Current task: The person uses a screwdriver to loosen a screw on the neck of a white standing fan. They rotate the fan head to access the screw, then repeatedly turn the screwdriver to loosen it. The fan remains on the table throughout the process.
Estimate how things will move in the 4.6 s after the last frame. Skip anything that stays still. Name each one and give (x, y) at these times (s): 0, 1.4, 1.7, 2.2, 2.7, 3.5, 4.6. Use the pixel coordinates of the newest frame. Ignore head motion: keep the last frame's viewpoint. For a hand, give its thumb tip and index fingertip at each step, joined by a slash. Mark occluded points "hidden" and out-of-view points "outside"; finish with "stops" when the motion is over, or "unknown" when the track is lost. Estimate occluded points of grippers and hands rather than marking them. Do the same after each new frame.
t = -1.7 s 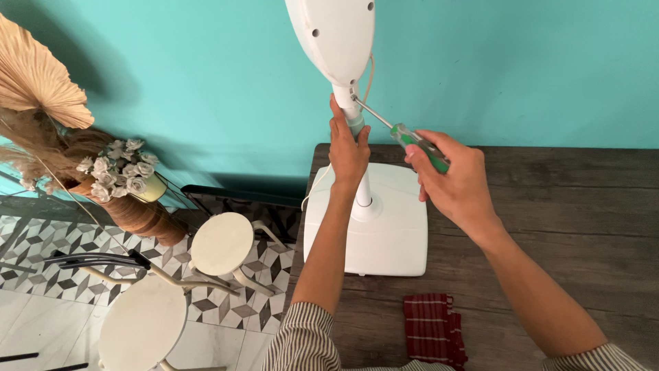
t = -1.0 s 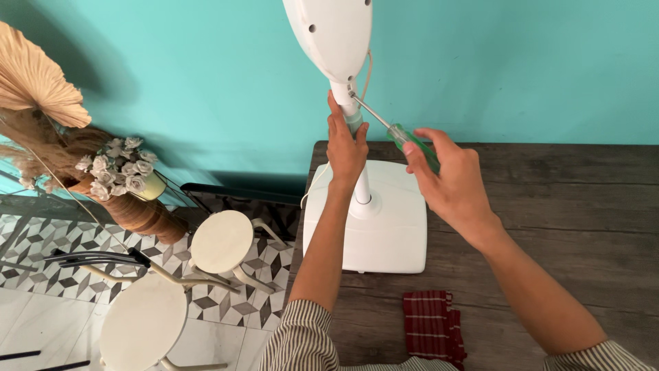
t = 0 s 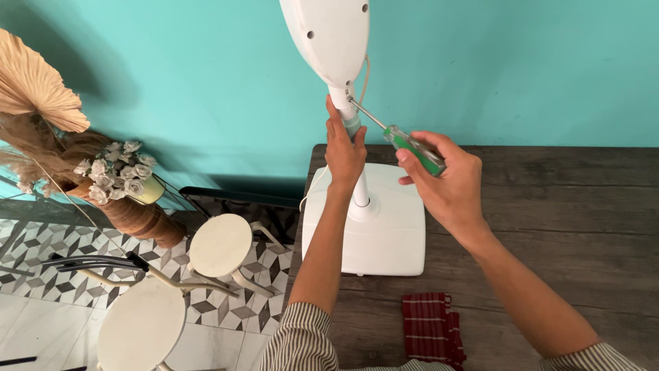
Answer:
right hand: (399, 151)/(408, 132) (409, 151)/(410, 141) (403, 162)/(402, 134) (405, 160)/(402, 140) (403, 169)/(405, 138) (418, 148)/(412, 134) (411, 152)/(410, 141)

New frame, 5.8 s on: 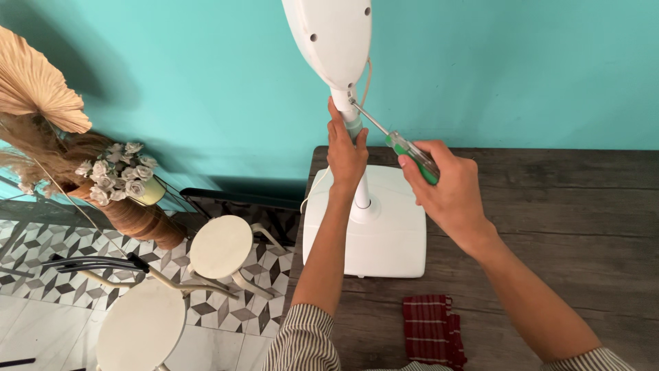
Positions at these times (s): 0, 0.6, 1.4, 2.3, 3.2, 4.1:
right hand: (399, 163)/(407, 153) (398, 165)/(409, 140) (405, 164)/(414, 147) (406, 159)/(406, 146) (416, 153)/(417, 141) (418, 150)/(408, 142)

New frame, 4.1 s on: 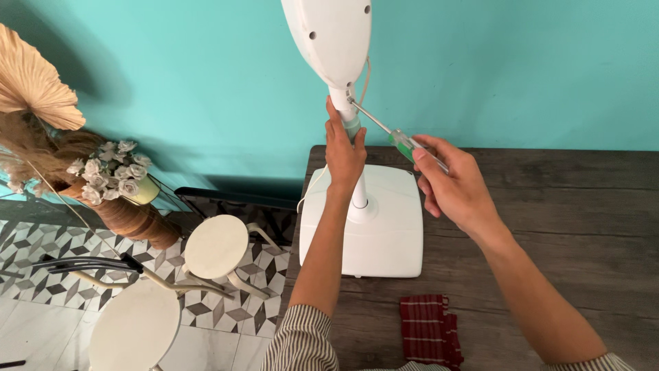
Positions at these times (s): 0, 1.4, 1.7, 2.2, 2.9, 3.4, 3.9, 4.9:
right hand: (418, 150)/(408, 142) (405, 171)/(407, 144) (402, 176)/(405, 148) (404, 164)/(401, 144) (416, 156)/(404, 138) (405, 170)/(403, 139) (413, 156)/(400, 151) (413, 158)/(399, 141)

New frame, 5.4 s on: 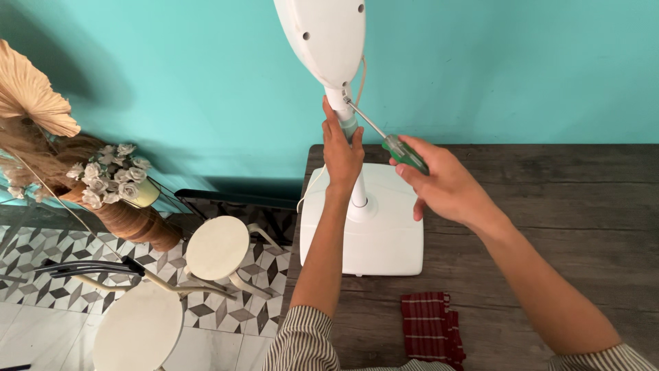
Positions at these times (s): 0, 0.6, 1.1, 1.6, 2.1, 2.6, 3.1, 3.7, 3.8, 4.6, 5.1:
right hand: (399, 166)/(393, 139) (419, 150)/(401, 145) (401, 168)/(399, 135) (413, 155)/(401, 137) (399, 168)/(399, 139) (409, 162)/(400, 134) (398, 171)/(398, 139) (404, 163)/(403, 137) (402, 160)/(393, 145) (407, 154)/(399, 135) (405, 175)/(392, 143)

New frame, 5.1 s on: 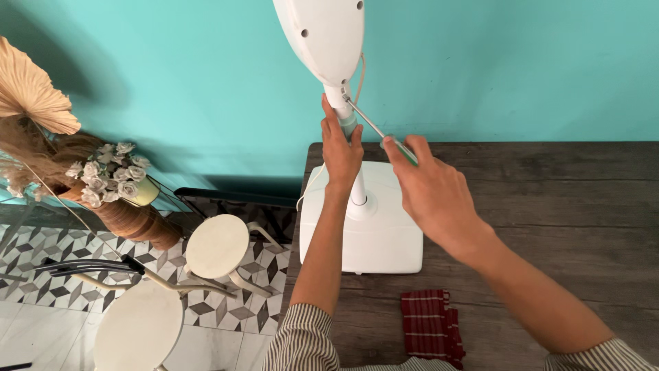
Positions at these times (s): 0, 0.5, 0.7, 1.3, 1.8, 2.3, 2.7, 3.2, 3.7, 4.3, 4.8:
right hand: (404, 173)/(392, 140) (400, 166)/(392, 143) (398, 175)/(396, 139) (399, 167)/(396, 136) (405, 169)/(397, 139) (393, 166)/(403, 141) (405, 167)/(401, 139) (399, 166)/(394, 144) (406, 168)/(390, 142) (402, 167)/(395, 136) (391, 164)/(399, 141)

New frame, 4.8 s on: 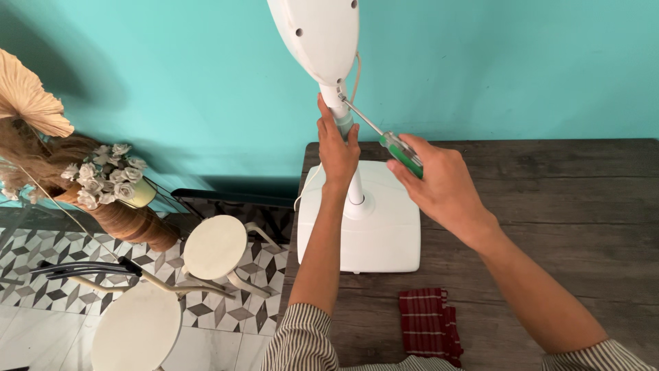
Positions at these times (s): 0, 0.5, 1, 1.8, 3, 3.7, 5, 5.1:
right hand: (390, 163)/(397, 140) (397, 167)/(395, 138) (400, 154)/(402, 133) (388, 165)/(389, 141) (396, 159)/(401, 141) (388, 171)/(391, 147) (393, 166)/(400, 150) (396, 166)/(400, 148)

